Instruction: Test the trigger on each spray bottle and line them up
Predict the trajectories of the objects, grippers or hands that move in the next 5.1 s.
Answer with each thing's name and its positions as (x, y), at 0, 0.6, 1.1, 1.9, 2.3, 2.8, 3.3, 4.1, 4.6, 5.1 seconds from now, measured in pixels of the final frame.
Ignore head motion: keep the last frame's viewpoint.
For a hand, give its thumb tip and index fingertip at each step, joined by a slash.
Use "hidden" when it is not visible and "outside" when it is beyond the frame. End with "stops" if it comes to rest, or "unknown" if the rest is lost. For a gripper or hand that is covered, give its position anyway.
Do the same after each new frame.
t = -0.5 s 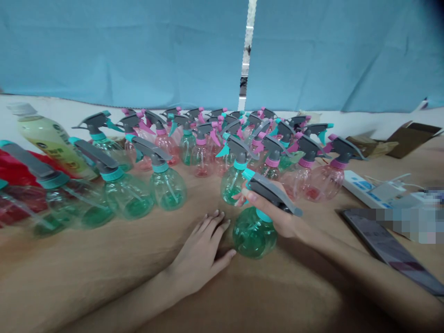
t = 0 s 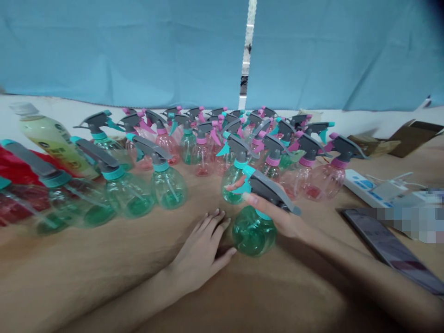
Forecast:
right hand: (246, 198)/(236, 192) (242, 199)/(236, 191) (243, 199)/(235, 192) (243, 197)/(237, 194) (243, 193)/(240, 198) (244, 194)/(239, 197) (243, 198)/(238, 192) (243, 199)/(237, 191) (242, 199)/(235, 182) (242, 200)/(236, 188)

